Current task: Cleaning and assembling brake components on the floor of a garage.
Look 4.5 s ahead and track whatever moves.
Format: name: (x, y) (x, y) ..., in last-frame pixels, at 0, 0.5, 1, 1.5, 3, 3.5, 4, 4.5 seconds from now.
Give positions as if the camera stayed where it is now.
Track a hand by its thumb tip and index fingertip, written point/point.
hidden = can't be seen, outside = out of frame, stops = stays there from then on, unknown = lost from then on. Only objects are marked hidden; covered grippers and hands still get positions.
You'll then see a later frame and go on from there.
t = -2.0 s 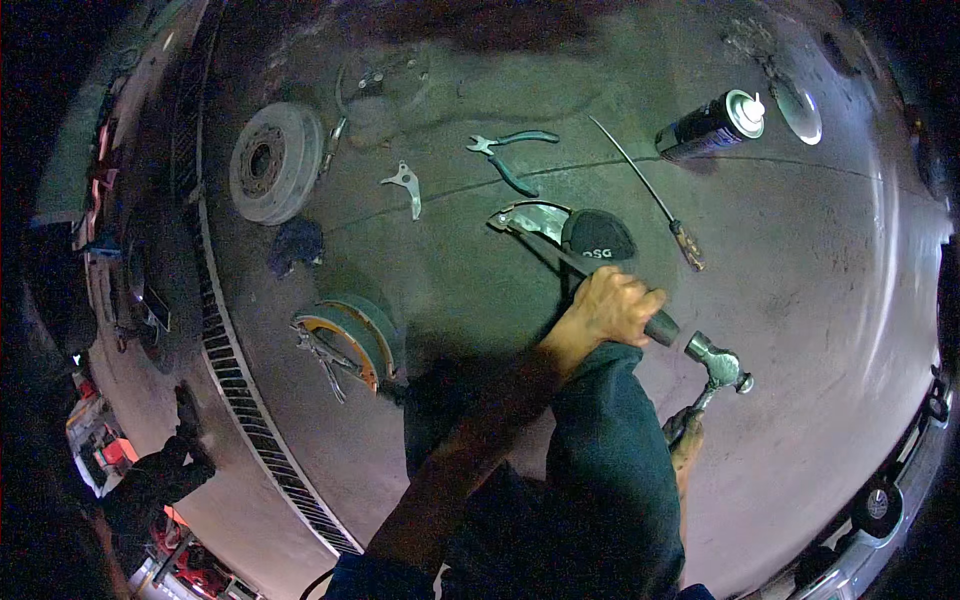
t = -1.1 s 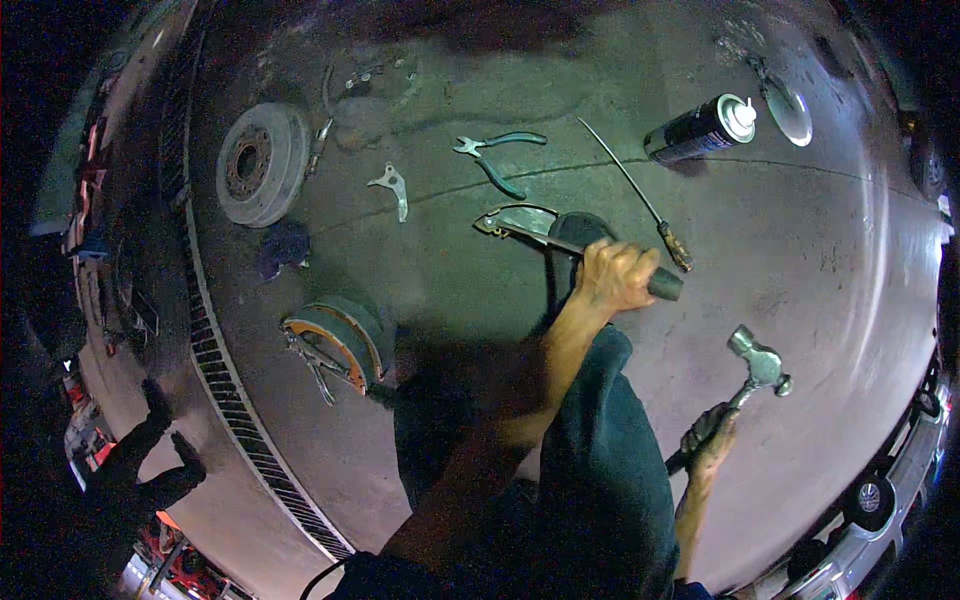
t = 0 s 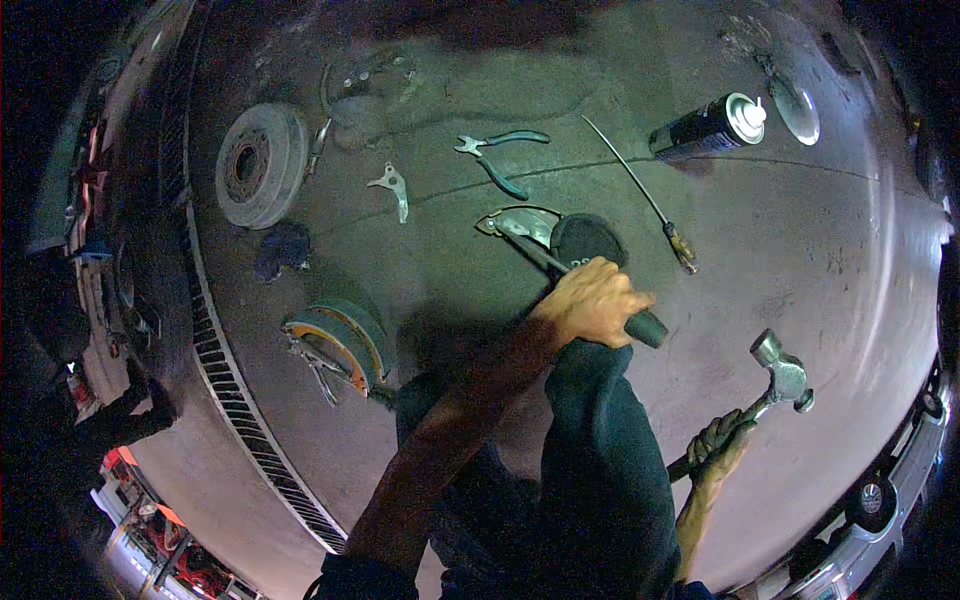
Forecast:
ball-peen hammer: (761, 405) (691, 361) (736, 402) (711, 401) (661, 368) stops
large black-handled screwdriver: (582, 283) (574, 265) (577, 275) (459, 288) (440, 277) (440, 277) (443, 282) (556, 290)
left hand: (622, 333)/(639, 304) (621, 308)/(631, 275) (629, 325)/(641, 289) (522, 255)/(488, 239) (481, 218)/(466, 222) (485, 219)/(471, 219) (497, 270)/(475, 241) (630, 355)/(631, 309)
right hand: (751, 425)/(725, 430) (697, 388)/(680, 403) (727, 419)/(701, 427) (700, 424)/(682, 431) (657, 378)/(647, 402) stops

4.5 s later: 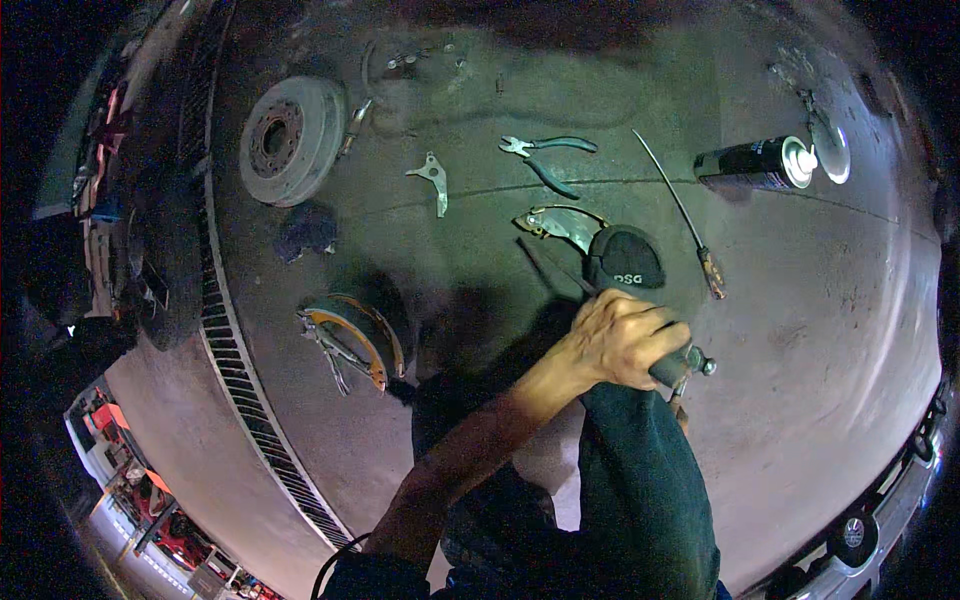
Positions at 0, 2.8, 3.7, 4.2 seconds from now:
large black-handled screwdriver: (606, 309) (601, 291) (590, 283) (585, 282)
left hand: (665, 378)/(673, 335) (662, 342)/(648, 308) (662, 330)/(651, 298) (658, 330)/(646, 297)

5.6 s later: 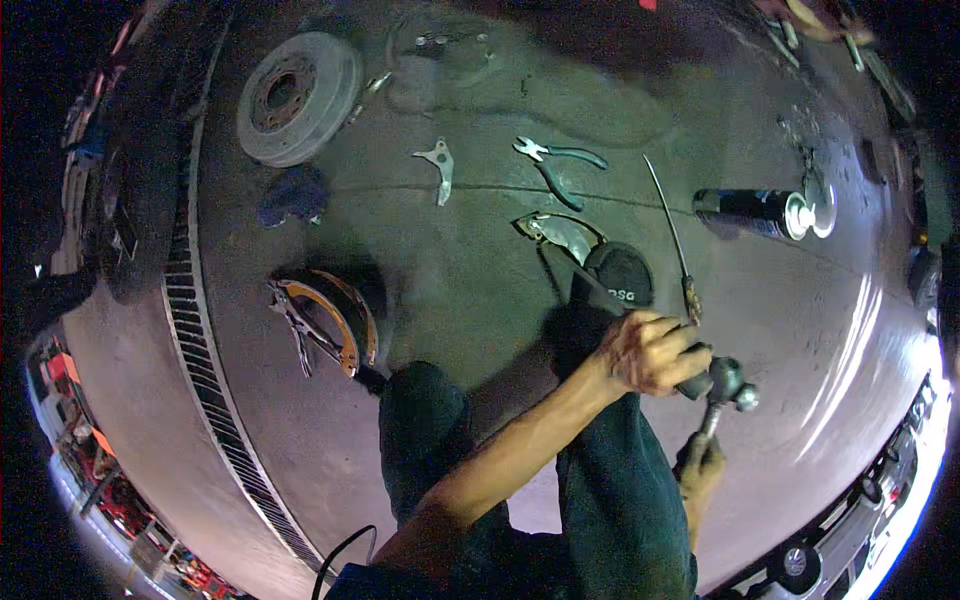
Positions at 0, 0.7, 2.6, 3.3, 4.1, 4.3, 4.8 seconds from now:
ball-peen hammer: (711, 417) (677, 422) (666, 426) (665, 427) (689, 427) (733, 454) (686, 405)
large black-handled screwdriver: (627, 319) (617, 306) (609, 316) (612, 315) (621, 294) (619, 293) (615, 299)
left hand: (696, 369)/(693, 347) (664, 361)/(674, 329) (651, 377)/(660, 350) (660, 375)/(660, 350) (666, 328)/(673, 316) (650, 338)/(670, 316) (633, 348)/(659, 324)
right hand: (703, 432)/(688, 451) (670, 436)/(658, 454) (661, 439)/(649, 458) (659, 440)/(648, 457) (687, 438)/(663, 456) (733, 460)/(711, 460) (682, 418)/(654, 423)

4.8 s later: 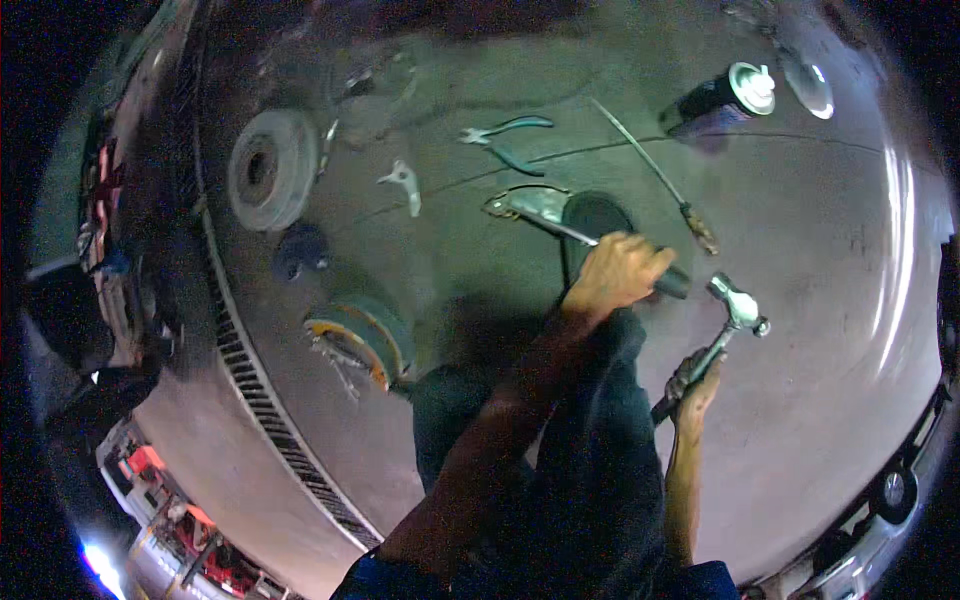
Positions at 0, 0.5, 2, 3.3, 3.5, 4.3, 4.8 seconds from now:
ball-peen hammer: (722, 340) (734, 368) (712, 333) (673, 300) stops
large black-handled screwdriver: (603, 249) (591, 242) (579, 229) (516, 334) stops
brake shoe with silver lever: (543, 199) (543, 199) (543, 199) (516, 198) stops
left hand: (644, 294)/(660, 261) (644, 280)/(653, 248) (635, 235)/(639, 223) (499, 209)/(467, 210) (503, 206)/(468, 210) (509, 217)/(467, 212) (454, 249)/(429, 250)
right hand: (722, 356)/(694, 368) (731, 381)/(710, 394) (710, 343)/(689, 362) (553, 212)/(566, 182) (548, 214)/(558, 183) (554, 217)/(569, 187) (565, 207)/(585, 179)

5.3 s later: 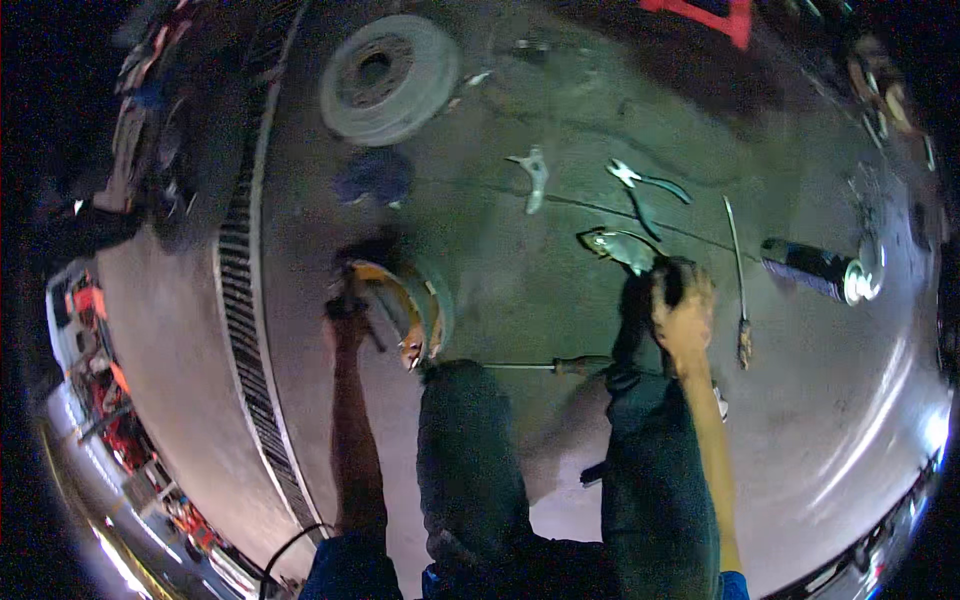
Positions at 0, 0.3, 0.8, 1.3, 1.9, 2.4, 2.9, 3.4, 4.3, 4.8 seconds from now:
ball-peen hammer: (720, 408) (720, 408) (720, 408) (709, 414) (691, 418) (690, 419) (692, 419) (703, 422) (735, 324) (907, 341)
large black-handled screwdriver: (555, 366) (555, 366) (552, 348) (562, 193) (582, 211) (585, 221) (597, 227) (599, 238) (633, 232) (596, 208)
silver locking pliers: (354, 304) (396, 309) (519, 245) (558, 290) stops
left hand: (367, 311)/(353, 303) (414, 325)/(395, 305) (553, 283)/(514, 239) (563, 133)/(564, 176) (627, 205)/(612, 184) (627, 223)/(612, 216) (650, 252)/(624, 231) (655, 254)/(631, 242) (668, 275)/(670, 234) (640, 227)/(629, 177)
right hand: (656, 281)/(685, 264) (639, 299)/(659, 278) (593, 370)/(596, 332) (714, 393)/(730, 394) (668, 423)/(684, 429) (669, 424)/(682, 428) (673, 423)/(683, 428) (691, 432)/(701, 433) (726, 381)/(743, 310) (809, 335)/(850, 240)

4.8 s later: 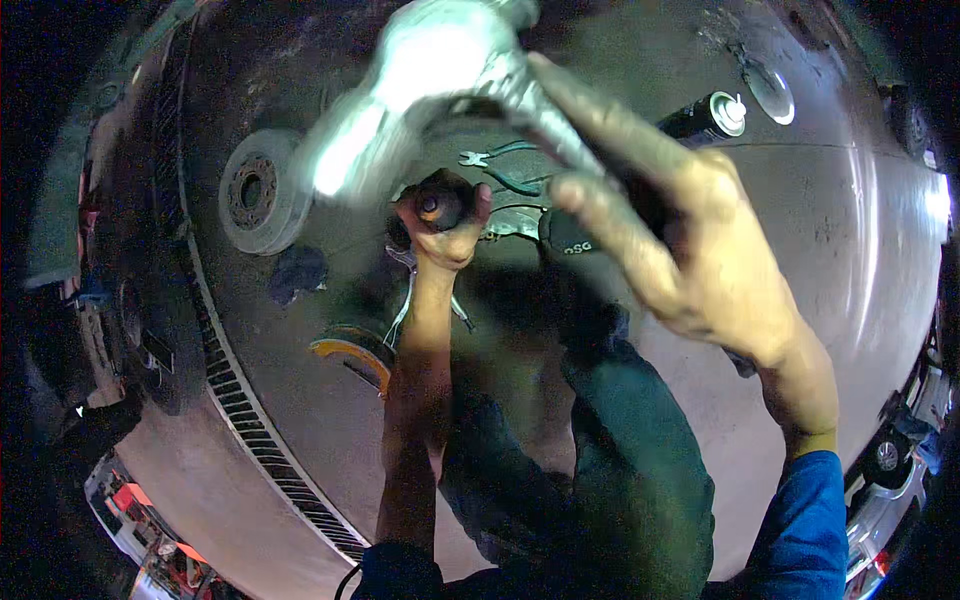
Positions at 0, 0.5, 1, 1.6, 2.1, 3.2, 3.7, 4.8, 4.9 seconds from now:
ball-peen hammer: (540, 120) (525, 198) (612, 189) (669, 298) (651, 288) stops
large black-handled screwdriver: (442, 207) (420, 227) (399, 247) (310, 271) stops
brake shoe with silver lever: (519, 219) (519, 219) (519, 219) (519, 219) (529, 219) (553, 213) stops
silver locking pliers: (411, 285) (411, 285) (411, 285) (411, 285) (411, 285) (437, 303) (574, 284) (520, 306) (524, 303)
left hand: (486, 199)/(452, 167) (462, 197)/(430, 170) (420, 222)/(391, 205) (470, 257)/(416, 254) (503, 224)/(486, 230) (455, 298)/(434, 307) (608, 281)/(597, 284) (549, 274)/(573, 270) (547, 275)/(573, 271)
right hand: (572, 197)/(542, 89) (558, 234)/(511, 171) (622, 236)/(611, 186) (664, 296)/(681, 283) (579, 266)/(572, 209) (518, 269)/(518, 255) (624, 325)/(613, 329) (576, 315)/(559, 330) (579, 315)/(561, 318)

